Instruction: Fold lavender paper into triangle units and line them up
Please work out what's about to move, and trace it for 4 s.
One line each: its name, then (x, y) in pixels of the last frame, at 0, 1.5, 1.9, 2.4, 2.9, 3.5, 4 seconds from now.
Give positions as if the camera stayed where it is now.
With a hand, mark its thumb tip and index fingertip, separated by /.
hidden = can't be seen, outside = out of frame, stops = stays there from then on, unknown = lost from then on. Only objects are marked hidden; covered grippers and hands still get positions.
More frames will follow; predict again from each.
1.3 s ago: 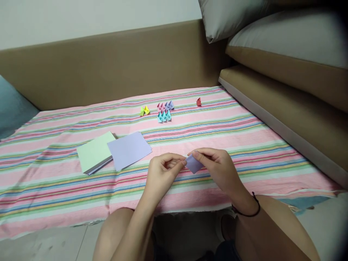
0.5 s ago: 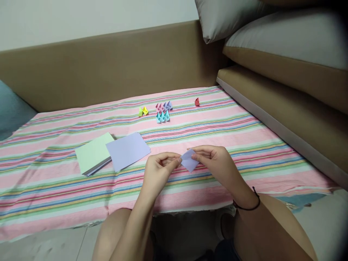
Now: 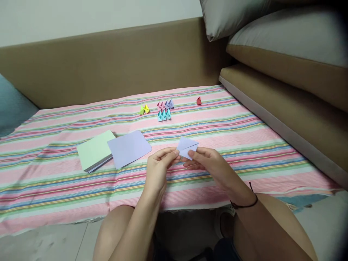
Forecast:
folded lavender paper: (187, 147) (188, 149) (192, 150) (196, 151) (192, 151) (193, 160) (189, 164)
left hand: (179, 152)/(178, 150) (182, 152)/(178, 149) (184, 154)/(183, 151) (192, 159)/(188, 157) (194, 160)/(188, 162) (191, 160)/(188, 168) (190, 159)/(187, 161)
right hand: (188, 150)/(183, 154) (193, 148)/(196, 150) (197, 145)/(198, 151) (201, 142)/(203, 153) (190, 154)/(190, 153) (190, 161)/(189, 161) (186, 167)/(187, 164)

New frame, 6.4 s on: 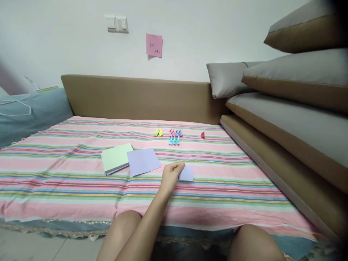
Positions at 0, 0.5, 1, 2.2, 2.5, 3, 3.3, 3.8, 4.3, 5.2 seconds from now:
folded lavender paper: (186, 173) (194, 164) (189, 161) (195, 159) (196, 159) (194, 159) (195, 157) (193, 157) (189, 160) (188, 159)
left hand: (186, 162)/(186, 170) (195, 153)/(194, 160) (190, 154)/(188, 158) (191, 159)/(190, 161) (192, 163)/(192, 162) (192, 164)/(189, 162) (190, 158)/(189, 158) (192, 162)/(187, 158) (193, 160)/(186, 153) (192, 159)/(189, 157)

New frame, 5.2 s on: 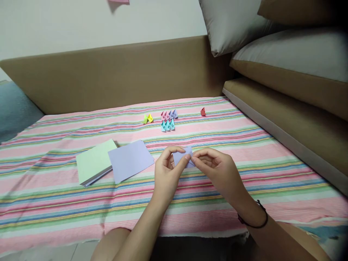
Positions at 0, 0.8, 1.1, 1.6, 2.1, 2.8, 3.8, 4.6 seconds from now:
folded lavender paper: (184, 157) (190, 168) (190, 169) (190, 170) (187, 166) (186, 165) (183, 161) (186, 165)
left hand: (189, 155)/(185, 152) (189, 157)/(189, 154) (191, 158)/(190, 155) (191, 158)/(190, 154) (185, 154)/(184, 153) (184, 153)/(183, 153) (179, 150)/(179, 150) (184, 153)/(184, 153)
right hand: (192, 159)/(193, 160) (193, 160)/(195, 162) (193, 160)/(195, 163) (193, 161)/(198, 156) (188, 162)/(188, 166) (190, 159)/(183, 162) (188, 165)/(188, 165) (192, 159)/(192, 164)

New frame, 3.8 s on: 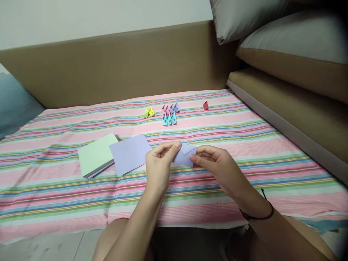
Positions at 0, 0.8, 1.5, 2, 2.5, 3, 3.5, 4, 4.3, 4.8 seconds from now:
folded lavender paper: (185, 154) (187, 159) (191, 162) (197, 152) (199, 153) (201, 154) (201, 154) (194, 150) stops
left hand: (181, 143)/(180, 143) (186, 146)/(185, 147) (189, 148)/(188, 149) (189, 148)/(184, 147) (192, 150)/(189, 149) (193, 151)/(191, 150) (194, 152)/(191, 151) (184, 147)/(182, 146) stops
right hand: (190, 158)/(190, 158) (194, 152)/(194, 158) (189, 160)/(187, 160) (194, 150)/(193, 143) (200, 145)/(199, 151) (202, 143)/(202, 150) (206, 140)/(201, 146) (206, 142)/(204, 143) (205, 141)/(203, 141) (202, 142)/(200, 145)

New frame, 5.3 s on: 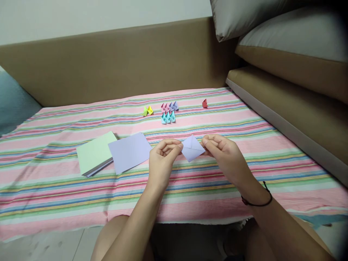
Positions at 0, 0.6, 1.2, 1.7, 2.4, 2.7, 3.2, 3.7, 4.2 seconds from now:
folded lavender paper: (192, 148) (193, 148) (193, 148) (193, 148) (196, 153) (195, 151) (186, 144) (192, 147) (195, 150)
left hand: (183, 144)/(180, 144) (183, 144)/(180, 144) (183, 145)/(180, 144) (185, 144)/(181, 143) (188, 145)/(185, 142) (186, 144)/(184, 143) (186, 145)/(186, 147) (196, 151)/(187, 147) (193, 151)/(189, 143)
right hand: (201, 140)/(201, 145) (202, 139)/(201, 142) (206, 136)/(203, 139) (215, 131)/(218, 146) (195, 150)/(197, 143) (196, 149)/(197, 144) (198, 150)/(192, 148) (195, 145)/(194, 146) (199, 146)/(199, 135)

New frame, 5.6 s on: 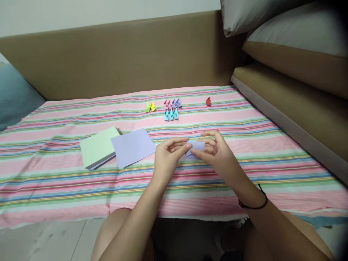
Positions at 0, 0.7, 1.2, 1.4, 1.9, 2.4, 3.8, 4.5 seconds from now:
folded lavender paper: (195, 149) (196, 151) (194, 150) (194, 150) (192, 155) (192, 153) (187, 152) (190, 158)
left hand: (193, 144)/(189, 141) (193, 144)/(190, 140) (191, 142)/(190, 137) (191, 142)/(190, 137) (193, 144)/(187, 141) (191, 142)/(187, 141) (188, 140)/(182, 139) (192, 147)/(186, 142)
right hand: (192, 150)/(202, 137) (200, 145)/(199, 145) (198, 144)/(200, 146) (198, 146)/(200, 147) (195, 148)/(199, 150) (191, 152)/(196, 146) (196, 144)/(192, 149) (190, 156)/(191, 156)

